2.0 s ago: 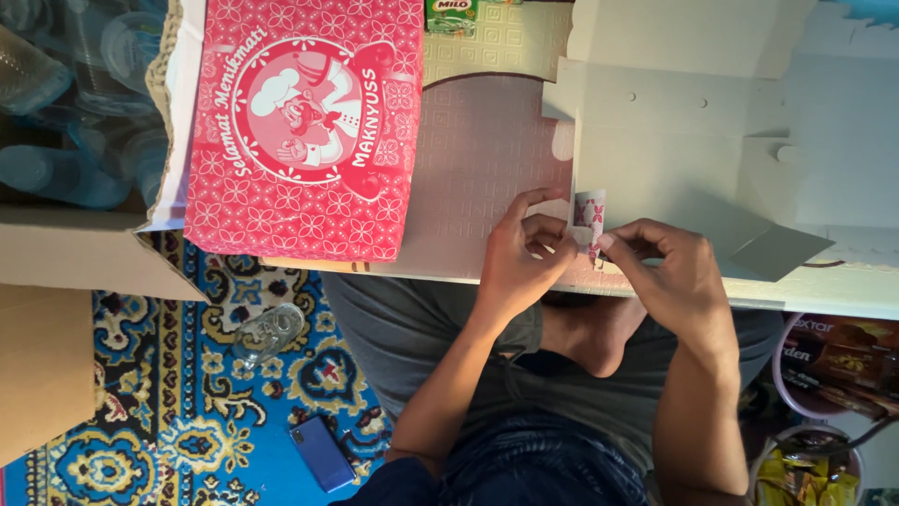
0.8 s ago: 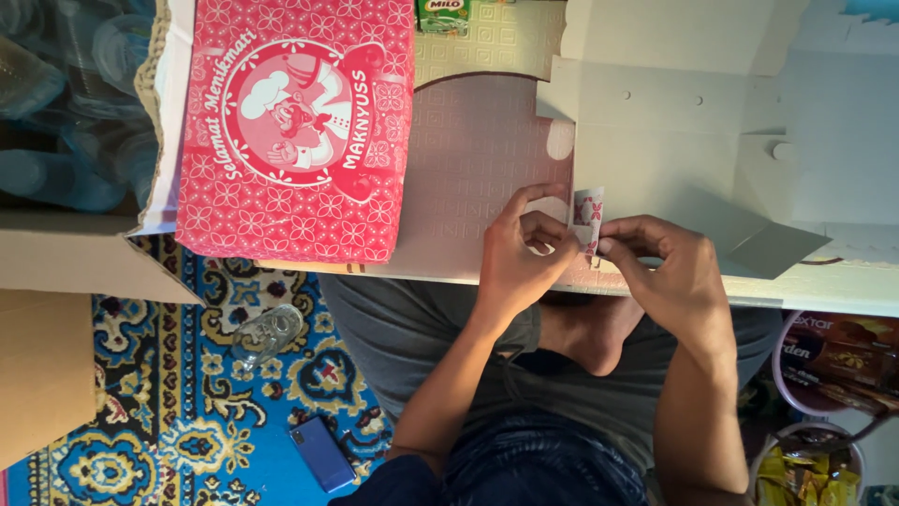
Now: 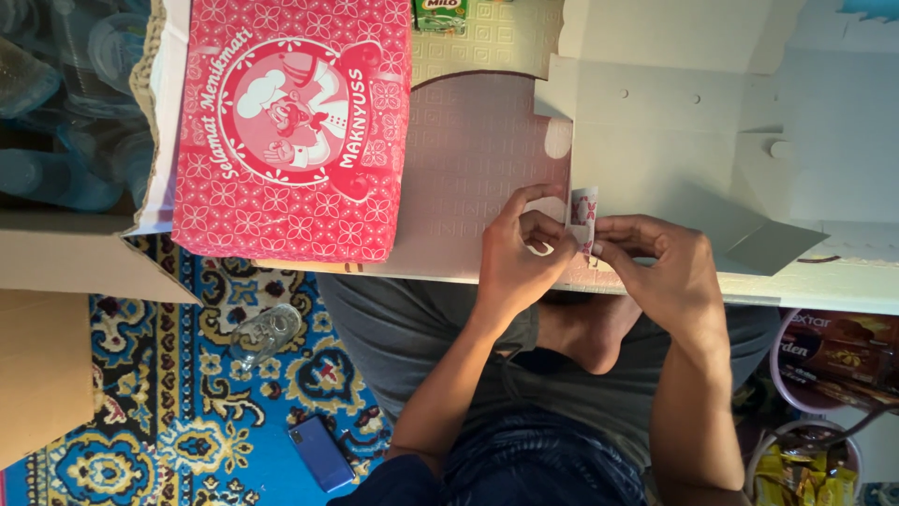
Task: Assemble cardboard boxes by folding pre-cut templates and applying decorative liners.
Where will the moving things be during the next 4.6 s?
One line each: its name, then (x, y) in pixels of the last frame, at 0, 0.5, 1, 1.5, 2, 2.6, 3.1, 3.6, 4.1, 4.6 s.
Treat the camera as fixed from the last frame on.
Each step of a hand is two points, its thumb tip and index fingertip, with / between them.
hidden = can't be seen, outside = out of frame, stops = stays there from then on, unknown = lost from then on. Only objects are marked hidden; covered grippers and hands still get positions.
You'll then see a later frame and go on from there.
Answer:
die-cut cardboard box template with grey inside and pink patterned outside: (739, 119) (738, 118) (738, 118) (741, 118) (741, 116) (746, 116) (755, 115) (760, 113) (763, 115) (773, 125)
left hand: (566, 241)/(559, 190) (571, 240)/(565, 190) (569, 237)/(559, 190) (572, 231)/(562, 189) (568, 228)/(570, 204) (588, 242)/(576, 212) (586, 243)/(578, 211) (587, 241)/(584, 211) (587, 241)/(584, 213) (590, 247)/(589, 220)

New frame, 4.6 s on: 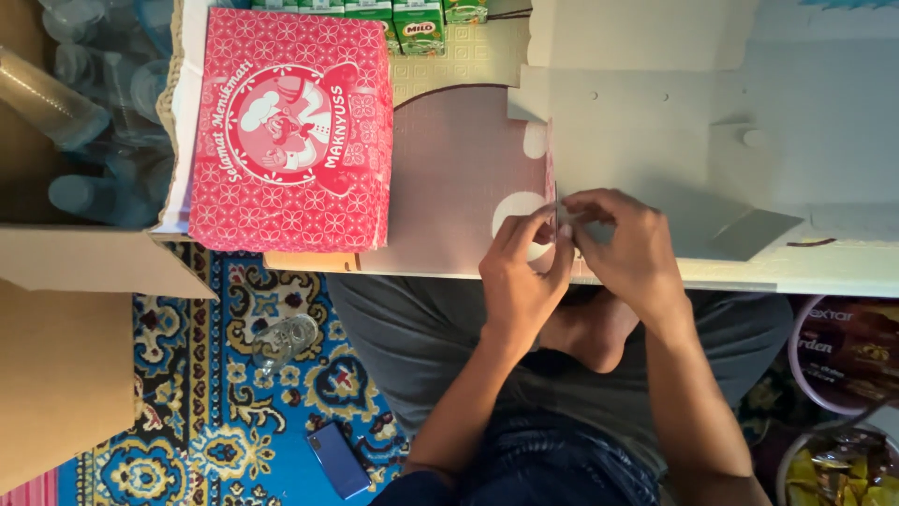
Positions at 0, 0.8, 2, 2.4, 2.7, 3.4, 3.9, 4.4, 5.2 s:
die-cut cardboard box template with grey inside and pink patterned outside: (712, 111) (721, 129) (739, 113) (740, 115) (735, 113) (737, 111) (734, 111) (730, 114) (761, 116)
left hand: (560, 235)/(555, 210) (570, 256)/(552, 214) (601, 257)/(554, 164) (597, 244)/(553, 164) (603, 254)/(552, 164) (601, 248)/(553, 166) (602, 253)/(545, 168) (579, 239)/(557, 177) (617, 282)/(552, 168)
right hand: (572, 220)/(567, 205) (587, 254)/(579, 207) (587, 292)/(650, 251) (581, 266)/(646, 221) (565, 283)/(629, 241) (569, 276)/(632, 235) (566, 265)/(627, 214) (510, 208)/(559, 160) (760, 268)/(870, 250)

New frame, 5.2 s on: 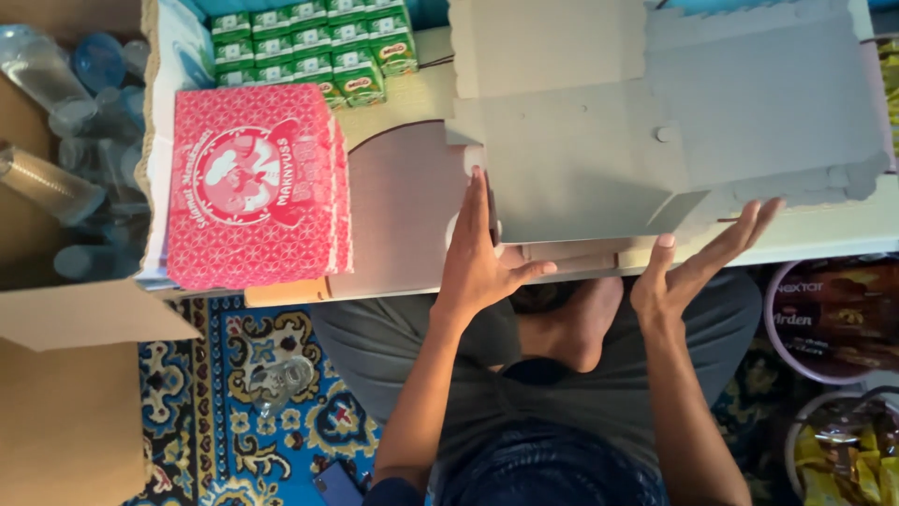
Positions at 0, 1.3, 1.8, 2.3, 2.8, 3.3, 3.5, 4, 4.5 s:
die-cut cardboard box template with grey inside and pink patterned outside: (636, 105) (492, 152) (502, 105) (562, 82) (573, 92) (555, 109) (581, 122) (647, 100) (603, 89)
left hand: (555, 268)/(478, 176) (580, 299)/(563, 293) (550, 272)/(542, 265) (593, 268)/(572, 257) (608, 277)/(590, 268) (547, 303)/(549, 271) (475, 238)/(400, 180) (531, 229)/(464, 139) (506, 213)/(446, 148)
right hand: (669, 234)/(751, 202) outside outside outside outside (830, 348)/outside (726, 302)/(801, 288) (545, 222)/(566, 191) (518, 209)/(517, 189)

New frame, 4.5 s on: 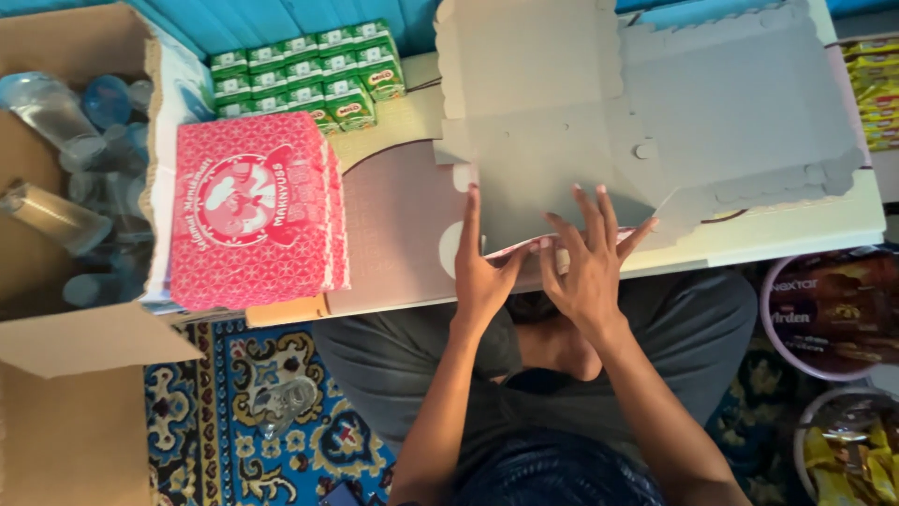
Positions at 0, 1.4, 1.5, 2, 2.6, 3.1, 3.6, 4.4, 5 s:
die-cut cardboard box template with grey inside and pink patterned outside: (621, 121) (636, 127) (633, 131) (617, 138) (610, 137) (615, 141) (613, 149) (616, 158) (624, 131)
left hand: (535, 243)/(473, 187) (633, 262)/(626, 222) (626, 263)/(621, 222) (591, 273)/(615, 238) (539, 273)/(537, 271) (541, 269)/(540, 276) (537, 264)/(535, 278) (552, 282)/(549, 265) (628, 249)/(598, 238)
right hand: (547, 238)/(545, 219) (640, 231)/(631, 216) (631, 234)/(622, 218) (613, 247)/(602, 223) (574, 268)/(591, 236) (574, 272)/(578, 253) (575, 277)/(577, 262) (593, 284)/(613, 238) (616, 270)/(622, 215)

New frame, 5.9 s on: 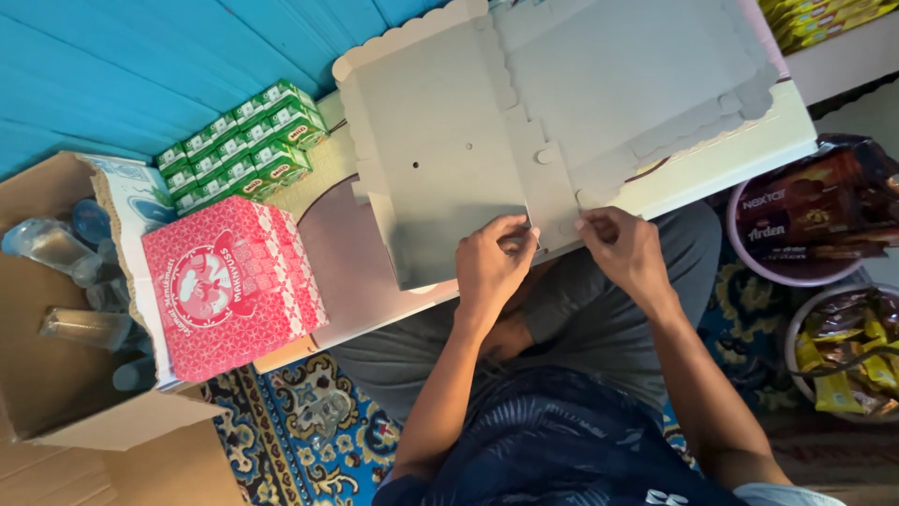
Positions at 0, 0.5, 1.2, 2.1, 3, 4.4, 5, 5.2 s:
right hand: (583, 219)/(586, 220) (578, 224)/(577, 224) (555, 228)/(553, 242) (547, 229)/(554, 249) (543, 231)/(552, 250) (544, 231)/(547, 243) stops

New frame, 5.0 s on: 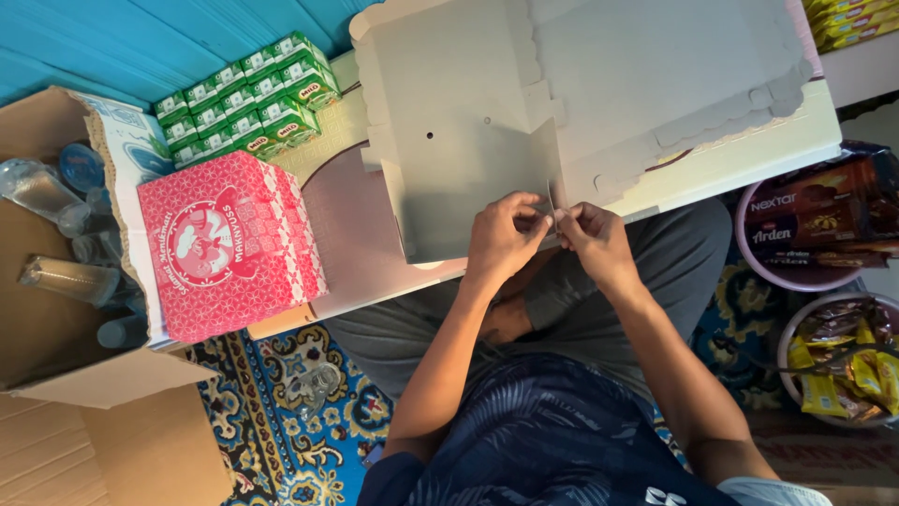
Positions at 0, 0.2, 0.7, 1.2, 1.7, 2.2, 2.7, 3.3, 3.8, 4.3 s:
die-cut cardboard box template with grey inside and pink patterned outside: (541, 108) (539, 109) (538, 110) (537, 109) (532, 106) (523, 110) (513, 120) (515, 119) (513, 110) (512, 102)
left hand: (548, 221)/(541, 203) (544, 221)/(543, 204) (546, 222)/(544, 204) (544, 225)/(544, 206) (540, 220)/(537, 208) (522, 244)/(520, 216) (457, 266)/(379, 229) (454, 260)/(386, 225) (468, 245)/(405, 202) (466, 248)/(401, 204)
right hand: (556, 214)/(555, 227) (562, 215)/(562, 222) (568, 217)/(565, 226) (564, 215)/(560, 229) (544, 235)/(553, 212) (549, 233)/(564, 198) (522, 247)/(562, 169) (519, 247)/(560, 169) (501, 237)/(526, 161) (509, 238)/(543, 154)

